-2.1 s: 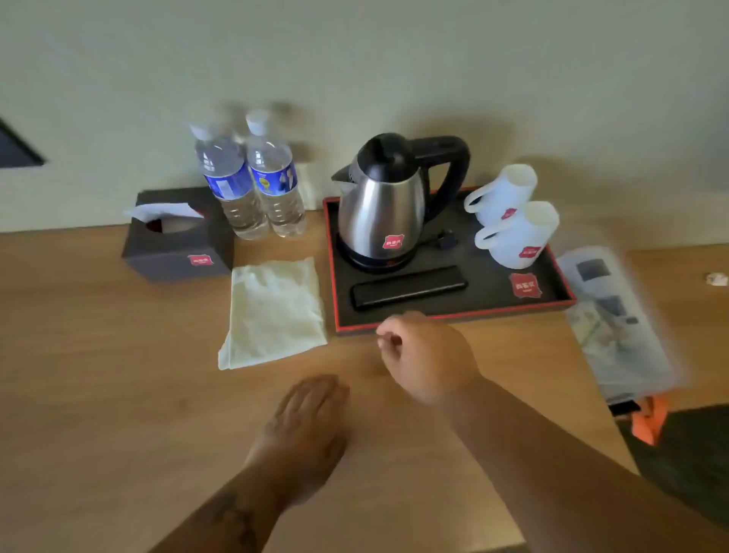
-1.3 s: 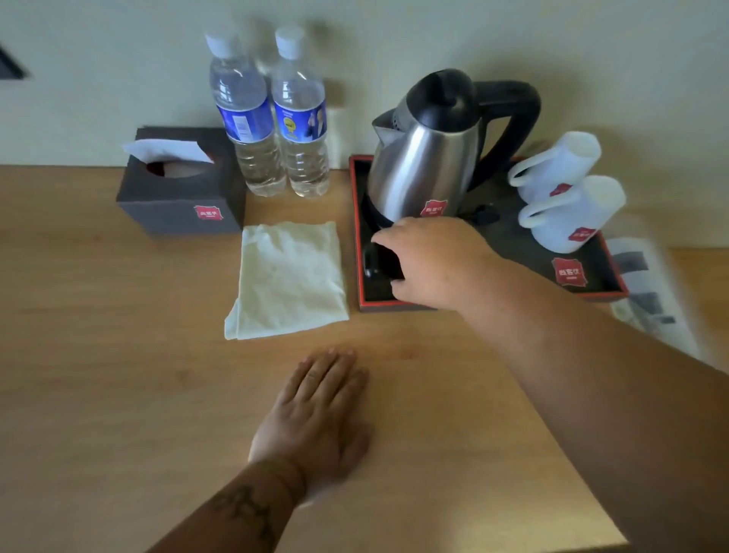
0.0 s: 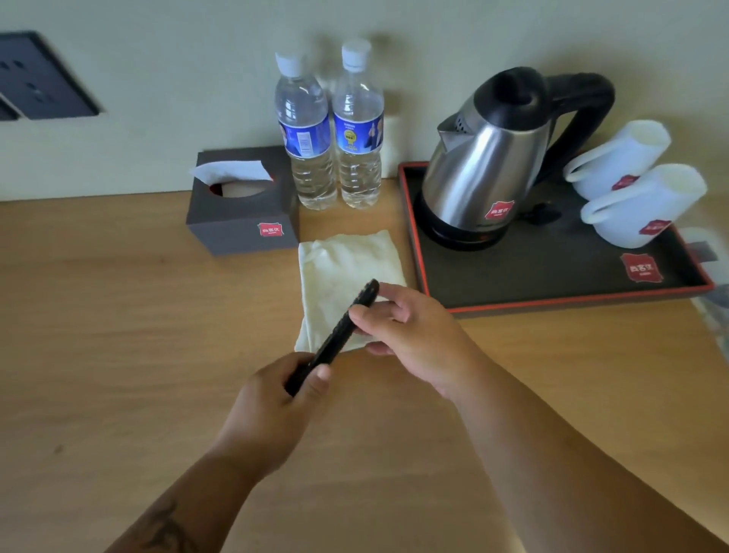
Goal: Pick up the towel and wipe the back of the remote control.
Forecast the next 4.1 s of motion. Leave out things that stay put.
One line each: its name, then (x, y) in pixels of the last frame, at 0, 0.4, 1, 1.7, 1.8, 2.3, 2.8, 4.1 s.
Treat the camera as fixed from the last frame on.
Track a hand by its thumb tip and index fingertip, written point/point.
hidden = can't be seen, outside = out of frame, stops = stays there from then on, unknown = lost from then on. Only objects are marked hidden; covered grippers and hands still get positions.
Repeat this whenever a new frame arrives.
black remote control: (333, 340) (270, 339) (351, 335) hidden hidden hidden hidden hidden
pale yellow towel: (347, 285) (349, 283) (477, 274) outside hidden hidden hidden hidden
left hand: (326, 366)/(325, 375) (244, 334)/(297, 357) (322, 307)/(412, 372) unknown
right hand: (353, 307)/(359, 292) (351, 333)/(344, 319) (477, 231)/(463, 226) unknown

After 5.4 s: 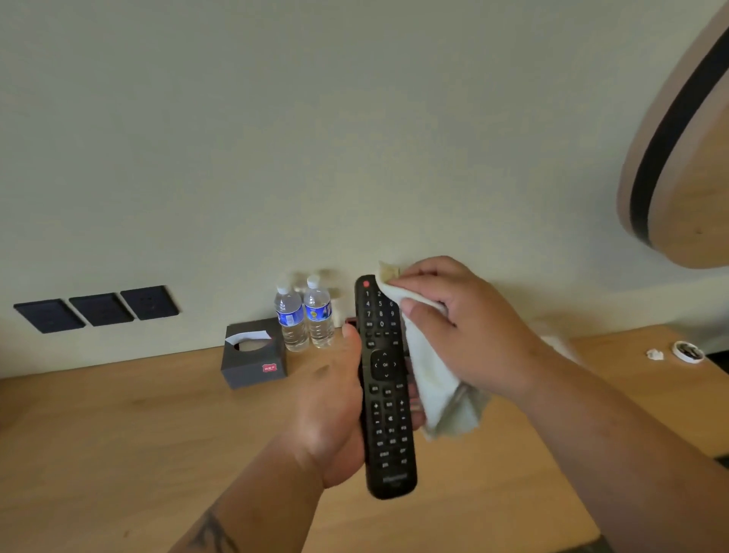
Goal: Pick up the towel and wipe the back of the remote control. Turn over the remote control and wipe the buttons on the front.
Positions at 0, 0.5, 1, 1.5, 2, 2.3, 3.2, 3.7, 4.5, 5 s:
black remote control: (385, 382) (365, 391) (368, 365) (336, 351) (305, 311) (313, 301) (374, 321) (385, 336) (437, 276) (441, 265)
pale yellow towel: (436, 365) (468, 360) (431, 406) (445, 485) (417, 427) (380, 403) (438, 476) (408, 478) (409, 409) (377, 210)
left hand: (356, 316)/(422, 356) (348, 324)/(406, 361) (341, 304)/(401, 339) (294, 305)/(354, 312) (262, 277)/(323, 278) (268, 270)/(333, 276) (333, 274)/(386, 284) (354, 300)/(391, 305) (388, 327)/(420, 360) (367, 172)/(352, 178)
right hand: (405, 298)/(387, 281) (423, 298)/(405, 290) (397, 331)/(377, 317) (402, 403)/(377, 400) (406, 385)/(388, 349) (376, 415)/(351, 383) (417, 318)/(378, 365) (400, 353)/(364, 327) (438, 306)/(405, 301) (473, 276)/(419, 276)

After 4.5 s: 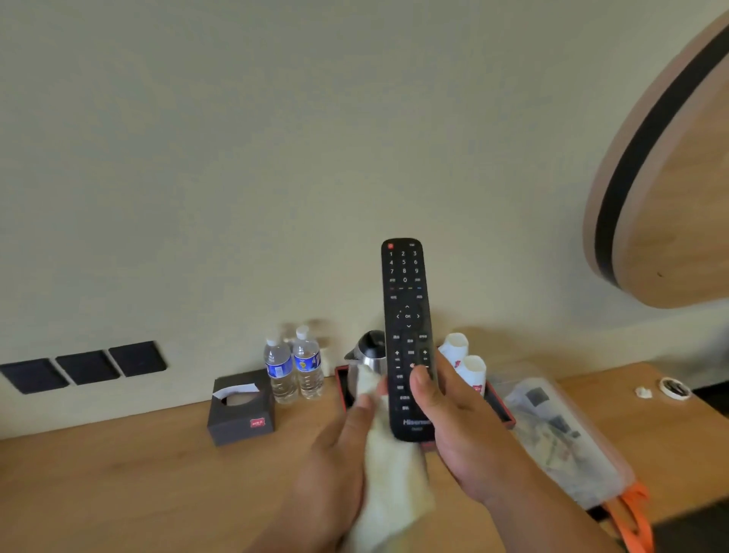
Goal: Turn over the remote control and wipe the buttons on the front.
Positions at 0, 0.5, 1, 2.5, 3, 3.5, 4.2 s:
black remote control: (409, 339) (413, 328) (413, 334) (420, 331) (413, 332) (408, 330) (381, 320)
pale yellow towel: (390, 468) (353, 282) (367, 289) (333, 336) (335, 275) (354, 307) (339, 419)
left hand: (369, 386)/(399, 418) (343, 252)/(331, 255) (380, 314)/(389, 279) (319, 285)/(346, 271) (307, 264)/(328, 264) (328, 296)/(346, 296) (340, 314)/(348, 308)
right hand: (409, 369)/(382, 361) (440, 339)/(394, 338) (441, 339)/(391, 338) (453, 336)/(396, 344) (447, 334)/(392, 347) (436, 331)/(383, 344) (420, 335)/(378, 311)

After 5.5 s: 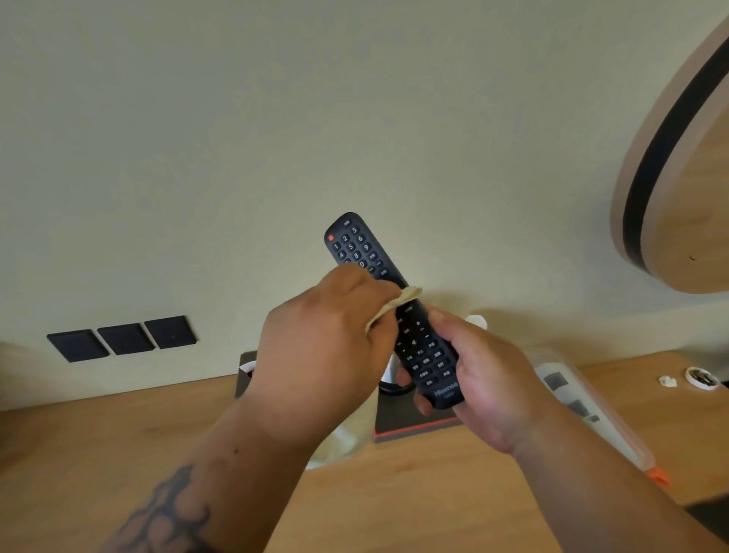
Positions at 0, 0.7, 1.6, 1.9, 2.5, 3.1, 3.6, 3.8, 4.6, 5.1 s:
black remote control: (401, 314) (400, 303) (407, 291) (407, 290) (396, 310) (398, 298) (397, 291) (399, 283) (329, 306) (363, 335)
pale yellow towel: (359, 410) (344, 438) (383, 440) (432, 352) (420, 329) (444, 383) (400, 434) (404, 432) (398, 419) (430, 300)
left hand: (382, 306)/(398, 296) (364, 332)/(375, 328) (401, 330)/(413, 314) (402, 358)/(409, 364) (372, 334)/(389, 336) (401, 389)/(418, 389) (342, 305)/(318, 303) (342, 311)/(348, 303) (380, 296)/(373, 303) (338, 286)/(405, 326)
right hand: (426, 312)/(386, 327) (430, 313)/(387, 317) (432, 303)/(390, 309) (432, 301)/(388, 307) (416, 313)/(383, 329) (413, 305)/(380, 326) (412, 313)/(370, 300) (418, 309)/(371, 296) (384, 354)/(366, 367) (416, 300)/(403, 239)

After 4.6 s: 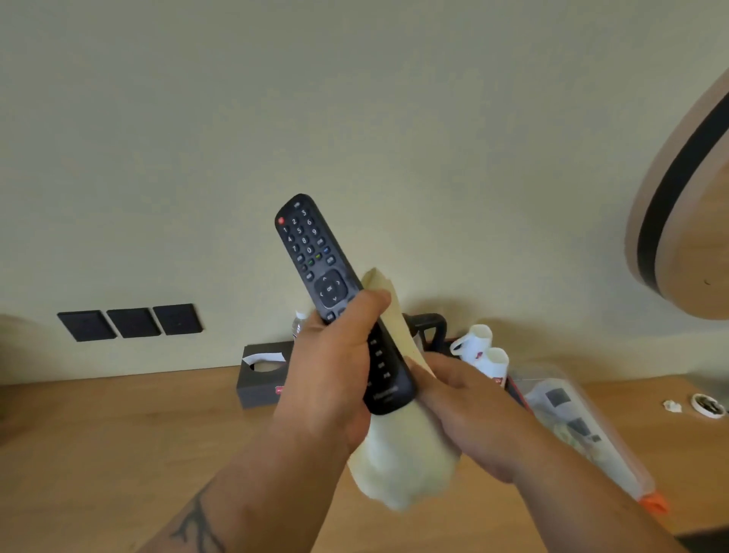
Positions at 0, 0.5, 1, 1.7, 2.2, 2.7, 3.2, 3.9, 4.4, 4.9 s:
black remote control: (342, 303) (374, 335) (362, 330) (369, 315) (399, 313) (393, 283) (352, 266) (328, 267) (317, 291) (316, 291)
pale yellow towel: (403, 422) (445, 304) (399, 373) (365, 378) (430, 234) (467, 291) (438, 323) (411, 312) (409, 321) (416, 309)
left hand: (394, 297)/(386, 304) (353, 284)/(417, 329) (335, 293)/(412, 321) (343, 280)/(411, 314) (381, 278)/(449, 302) (363, 253)/(435, 282) (317, 222)/(386, 263) (291, 220)/(364, 262) (288, 246)/(353, 285) (284, 246)/(349, 274)
right hand: (394, 356)/(374, 367) (430, 303)/(422, 241) (409, 407)/(363, 366) (398, 424)/(359, 405) (412, 240)/(419, 175) (442, 198)/(430, 117) (385, 220)/(357, 155) (348, 180)/(315, 114) (311, 205)/(283, 167) (335, 196)/(321, 173)

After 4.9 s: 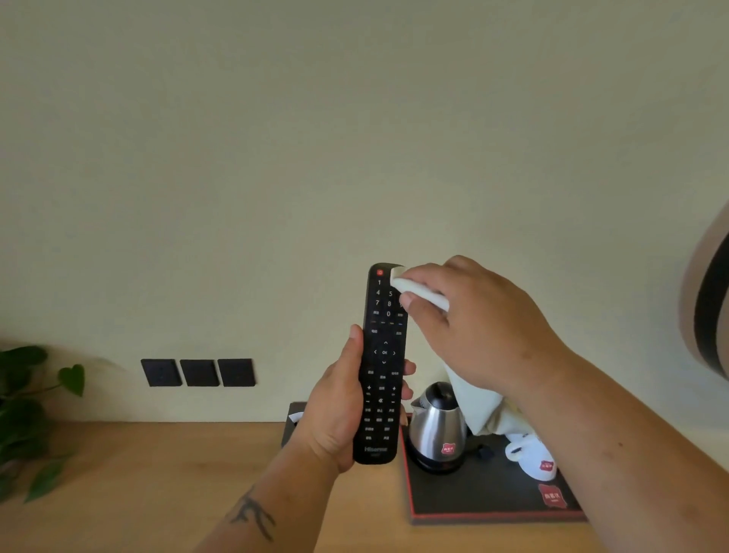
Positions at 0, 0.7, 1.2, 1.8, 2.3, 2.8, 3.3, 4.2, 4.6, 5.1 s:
black remote control: (383, 364) (378, 362) (386, 362) (391, 371) (385, 354) (385, 362) (393, 363) (400, 366) (405, 369) (409, 366)
pale yellow towel: (470, 388) (456, 388) (459, 382) (435, 297) (467, 366) (425, 316) (424, 309) (412, 315) (450, 332) (429, 331)
left hand: (361, 326)/(408, 350) (359, 324)/(406, 356) (366, 325)/(416, 355) (370, 328)/(423, 347) (365, 314)/(421, 331) (364, 322)/(422, 349) (373, 324)/(429, 347) (381, 328)/(432, 359) (381, 332)/(434, 370) (392, 329)/(441, 361)
right hand: (406, 293)/(395, 273) (396, 291)/(379, 264) (392, 282)/(375, 250) (429, 302)/(408, 270) (428, 308)/(412, 271) (440, 324)/(406, 312) (433, 322)/(405, 294) (410, 322)/(385, 298) (437, 327)/(416, 295) (413, 330)/(397, 298)

